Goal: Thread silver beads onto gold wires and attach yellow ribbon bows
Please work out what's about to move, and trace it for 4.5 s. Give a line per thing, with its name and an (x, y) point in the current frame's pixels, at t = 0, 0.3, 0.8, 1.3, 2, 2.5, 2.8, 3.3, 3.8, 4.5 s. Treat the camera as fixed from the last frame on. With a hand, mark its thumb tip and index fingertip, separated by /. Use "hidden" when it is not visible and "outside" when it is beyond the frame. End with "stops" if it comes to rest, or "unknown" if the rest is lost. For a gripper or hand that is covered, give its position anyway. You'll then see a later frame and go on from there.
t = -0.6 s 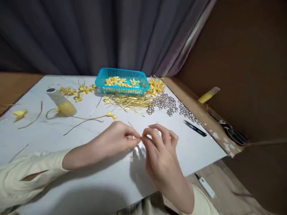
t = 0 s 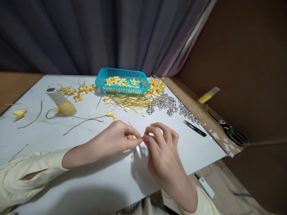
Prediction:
small silver bead: (142, 139) (141, 141) (142, 141) (143, 142) hidden hidden hidden (159, 141) (160, 140) (157, 138)
thin yellow thread: hidden hidden (146, 140) (145, 141) hidden hidden hidden hidden hidden (161, 140)
left hand: (141, 140)/(141, 147) (137, 142)/(139, 148) (139, 142)/(141, 148) (141, 143)/(144, 152) (138, 142)/(140, 148) (135, 141)/(134, 150) (155, 149)/(152, 130) (163, 141)/(157, 145) (161, 140)/(163, 144) (159, 137)/(157, 144)
right hand: (153, 142)/(142, 141) (154, 146)/(143, 143) (158, 147)/(149, 141) (157, 146)/(146, 143) (161, 134)/(155, 134) (147, 145)/(145, 154) (160, 148)/(152, 156) (170, 144)/(161, 146) (163, 141)/(161, 149) (161, 143)/(163, 136)

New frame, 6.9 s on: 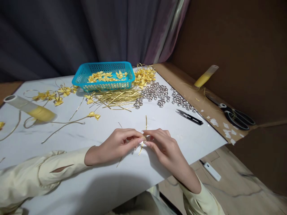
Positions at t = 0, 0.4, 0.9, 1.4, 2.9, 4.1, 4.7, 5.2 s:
small silver bead: (144, 137) (142, 137) (140, 134) (139, 134) (142, 139) (142, 136) stops
left hand: (142, 139)/(144, 142) (141, 138)/(141, 142) (138, 135)/(140, 140) (137, 136)/(140, 139) (144, 140)/(141, 149) (141, 139)/(142, 142) stops
right hand: (147, 141)/(142, 139) (145, 141)/(142, 147) (144, 141)/(142, 136) (145, 141)/(140, 145) (153, 144)/(143, 144) (147, 140)/(142, 138) (145, 139)/(140, 140) (145, 139)/(142, 140)

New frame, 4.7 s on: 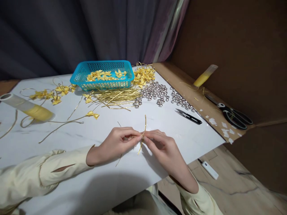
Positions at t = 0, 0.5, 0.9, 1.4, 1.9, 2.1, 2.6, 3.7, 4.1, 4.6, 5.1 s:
small silver bead: (142, 136) (142, 135) (142, 138) (144, 139) (144, 139) (144, 139) (144, 140) (145, 142) (144, 141) hidden hidden
thin yellow thread: (143, 136) (143, 136) hidden hidden hidden (146, 137) hidden (147, 145) (150, 145) (153, 141) (155, 138)
left hand: (140, 138)/(142, 141) (141, 137)/(142, 141) (141, 140)/(144, 143) (143, 143)/(145, 145) (144, 141)/(145, 146) (143, 142)/(144, 146) (144, 143)/(145, 146) (148, 142)/(144, 152) (145, 141)/(142, 151) (161, 148)/(149, 157) (155, 132)/(160, 137)
right hand: (145, 138)/(140, 139) (145, 139)/(142, 139) (144, 136)/(142, 138) (146, 135)/(147, 141) (147, 135)/(146, 140) (149, 133)/(144, 135) (147, 137)/(145, 145) (148, 145)/(152, 151) (145, 152)/(146, 146) (162, 144)/(157, 154) (158, 137)/(162, 150)

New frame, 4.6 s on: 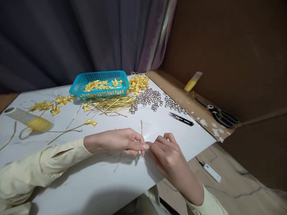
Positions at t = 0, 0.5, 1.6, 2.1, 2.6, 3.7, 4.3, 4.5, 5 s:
thin yellow thread: (147, 144) (149, 141) hidden hidden hidden (147, 137) (147, 140) (147, 141) hidden
left hand: (153, 149)/(143, 158) (148, 135)/(153, 140) (146, 143)/(148, 152) (151, 140)/(149, 146) (148, 137)/(149, 144) (145, 136)/(147, 142) (146, 138)/(145, 146) (145, 138)/(146, 146) (143, 145)/(148, 140)
right hand: (154, 146)/(151, 156) (151, 140)/(156, 152) (152, 142)/(153, 153) (147, 144)/(144, 147) (148, 140)/(148, 146) (151, 139)/(145, 138) (151, 143)/(144, 142) stops

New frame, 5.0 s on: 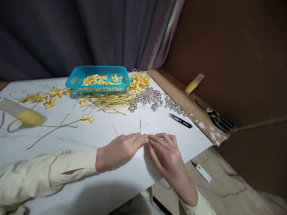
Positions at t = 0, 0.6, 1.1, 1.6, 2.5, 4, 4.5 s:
small silver bead: hidden hidden (146, 141) (148, 146) (150, 144) (145, 141) (143, 136)
left hand: (142, 145)/(147, 140) (140, 143)/(147, 137) (142, 142)/(145, 146) (149, 147)/(149, 149) (149, 142)/(149, 146) (148, 142)/(152, 141) (144, 139)/(145, 135)
right hand: (151, 143)/(144, 143) (150, 142)/(143, 142) (149, 142)/(143, 142) (149, 148)/(146, 150) (158, 140)/(152, 137) (151, 146)/(155, 158) (153, 143)/(157, 156)

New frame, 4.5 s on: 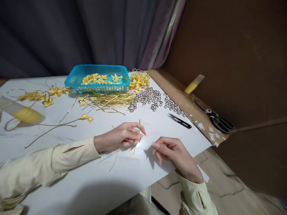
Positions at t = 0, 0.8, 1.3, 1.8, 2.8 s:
small silver bead: (142, 136) (143, 133) (141, 129) (141, 129) (155, 92)
thin yellow thread: (151, 144) (143, 149) (139, 155) (144, 158) hidden
left hand: (143, 139)/(144, 135) (144, 136)/(145, 131) (141, 133)/(142, 125) (140, 133)/(142, 122) (156, 88)/(155, 85)
right hand: (152, 143)/(156, 156) (143, 145)/(146, 158) (146, 150)/(140, 158) (148, 151)/(145, 160) (172, 146)/(168, 147)

